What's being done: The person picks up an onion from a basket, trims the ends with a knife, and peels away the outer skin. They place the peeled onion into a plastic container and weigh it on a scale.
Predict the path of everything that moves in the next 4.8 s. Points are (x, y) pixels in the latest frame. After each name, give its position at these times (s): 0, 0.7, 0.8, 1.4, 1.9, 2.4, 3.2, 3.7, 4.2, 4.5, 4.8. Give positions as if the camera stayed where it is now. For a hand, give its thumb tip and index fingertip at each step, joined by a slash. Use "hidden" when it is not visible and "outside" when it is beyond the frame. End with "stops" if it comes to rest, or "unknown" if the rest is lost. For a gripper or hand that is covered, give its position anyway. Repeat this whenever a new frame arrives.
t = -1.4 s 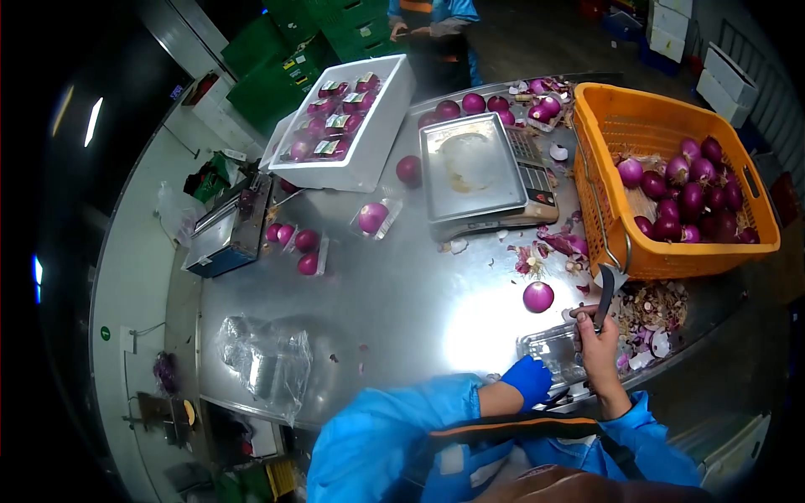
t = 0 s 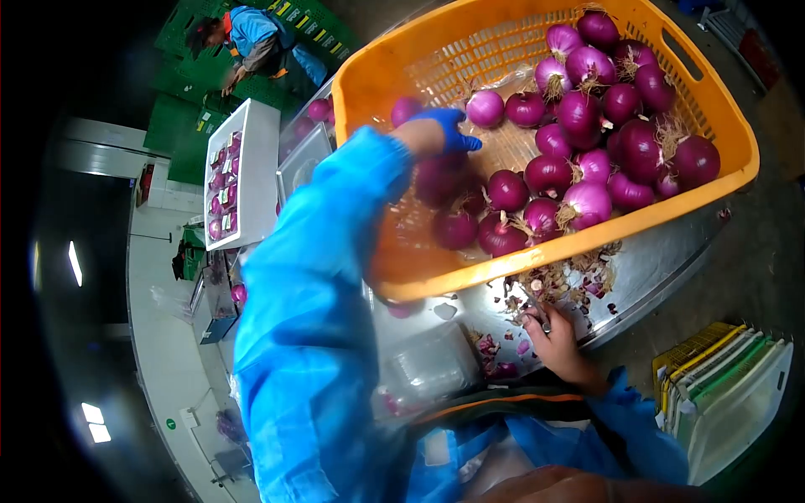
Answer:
large red onion: (439, 179) (486, 118) (503, 117) (517, 368) (503, 397) (521, 368) (501, 390) (486, 360) (493, 357) (482, 356) (465, 372)
curved dark knife: (541, 314) (568, 319) (583, 325) (569, 358) (543, 370) (571, 365) (523, 375) (541, 356) (520, 360) (550, 370) (544, 352)
left hand: (462, 144)/(463, 130) (504, 125)/(489, 109) (518, 113)/(503, 84) (493, 403)/(524, 334) (494, 437)/(515, 357) (495, 409)/(511, 332) (492, 418)/(518, 363) (487, 397)/(472, 332) (503, 399)/(472, 320) (489, 403)/(462, 318) (465, 418)/(443, 329)
right hand: (524, 322)/(525, 316) (552, 320)/(553, 314) (564, 318)/(564, 315) (547, 385)/(562, 339) (559, 381)/(553, 367) (551, 393)/(553, 353) (549, 372)/(543, 359) (540, 378)/(523, 348) (535, 367)/(539, 348) (529, 380)/(547, 349) (517, 360)/(520, 344)

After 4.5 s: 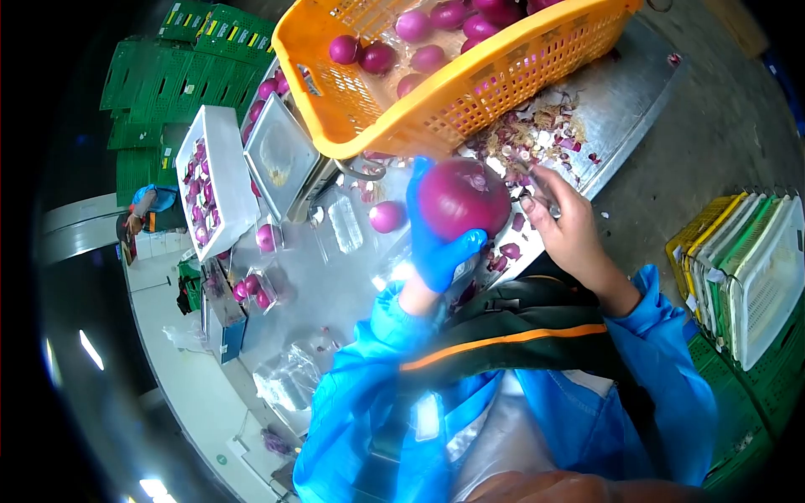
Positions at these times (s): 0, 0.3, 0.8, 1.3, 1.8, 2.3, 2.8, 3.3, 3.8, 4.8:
large red onion: (463, 201) (451, 224) (281, 170) (283, 164) (282, 161) (324, 227) (319, 251) (311, 251) (305, 264) (319, 263)
curved dark knife: (538, 189) (527, 179) (500, 203) (503, 182) (501, 184) (477, 207) (451, 220) (454, 218) (460, 217) (461, 206)
clear plastic tray: (343, 226) (343, 226) (343, 226) (343, 226) (343, 226) (343, 226) (297, 258) (250, 293) (250, 293) (270, 285)
left hand: (483, 235)/(428, 166) (463, 263)/(414, 184) (299, 179)/(265, 153) (259, 167)/(234, 167) (298, 163)/(270, 145) (334, 223)/(309, 216) (327, 252)/(305, 239) (304, 250)/(302, 239) (279, 273)/(299, 250) (332, 271)/(302, 265)
right hand: (521, 207)/(526, 167) (502, 194)/(501, 184) (479, 220)/(479, 221) (481, 201)/(487, 204) (484, 202)/(486, 206) (457, 224)/(462, 225) (439, 239)/(443, 240) (440, 237)/(444, 237) (442, 233)/(446, 233) (449, 228)/(452, 228)

